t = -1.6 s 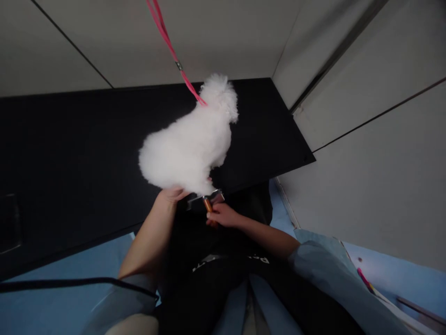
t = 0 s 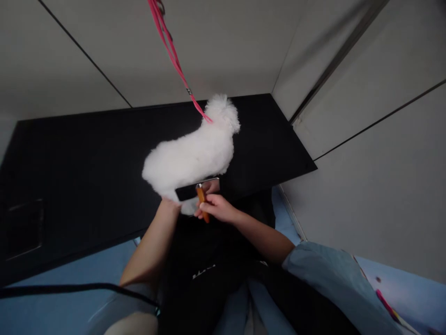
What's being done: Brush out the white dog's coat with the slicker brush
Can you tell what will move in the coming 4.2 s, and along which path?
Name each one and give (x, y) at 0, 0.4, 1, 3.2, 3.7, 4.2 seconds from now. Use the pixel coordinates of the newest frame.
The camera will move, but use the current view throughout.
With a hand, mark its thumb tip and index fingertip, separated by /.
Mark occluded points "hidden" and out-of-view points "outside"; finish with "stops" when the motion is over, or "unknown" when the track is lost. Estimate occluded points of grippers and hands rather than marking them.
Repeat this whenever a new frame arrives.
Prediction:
slicker brush with orange handle: (201, 194) (200, 192) (198, 192) (214, 205) (209, 197) (216, 213)
right hand: (197, 217)/(199, 219) (197, 215)/(200, 216) (197, 214)/(199, 215) (217, 203)/(216, 208) (217, 208)/(215, 212) (217, 222)/(220, 229)

